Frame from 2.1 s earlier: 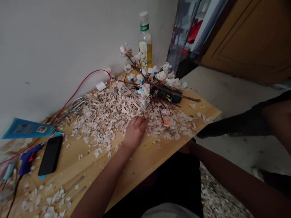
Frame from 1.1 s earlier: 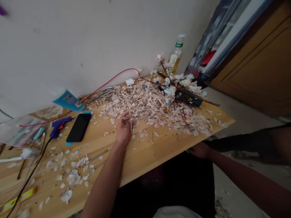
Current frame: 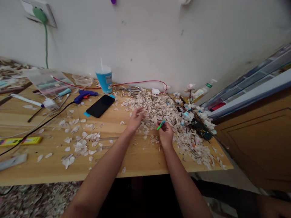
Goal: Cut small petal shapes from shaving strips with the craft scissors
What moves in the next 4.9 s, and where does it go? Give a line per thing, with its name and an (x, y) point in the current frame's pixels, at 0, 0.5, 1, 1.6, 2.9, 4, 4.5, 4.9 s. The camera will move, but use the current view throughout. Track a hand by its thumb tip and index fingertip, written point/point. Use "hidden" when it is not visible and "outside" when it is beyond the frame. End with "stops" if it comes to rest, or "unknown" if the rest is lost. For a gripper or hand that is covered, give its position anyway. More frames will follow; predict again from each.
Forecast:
blue and green craft scissors: (161, 125) (165, 127) (166, 126) (161, 125) (152, 123) stops
pale shaving strip: (149, 119) (156, 123) (157, 127) (153, 122) (145, 117) (146, 112) stops
left hand: (144, 112)/(144, 109) (161, 127)/(157, 127) (159, 124)/(156, 126) (156, 122)/(151, 121) (152, 118)/(146, 116) (151, 116)/(146, 116) (152, 119)/(148, 119) (153, 119)/(150, 119)
right hand: (156, 125)/(158, 123) (158, 126)/(160, 124) (158, 126)/(161, 124) (156, 126)/(159, 123) (151, 131)/(152, 129) stops

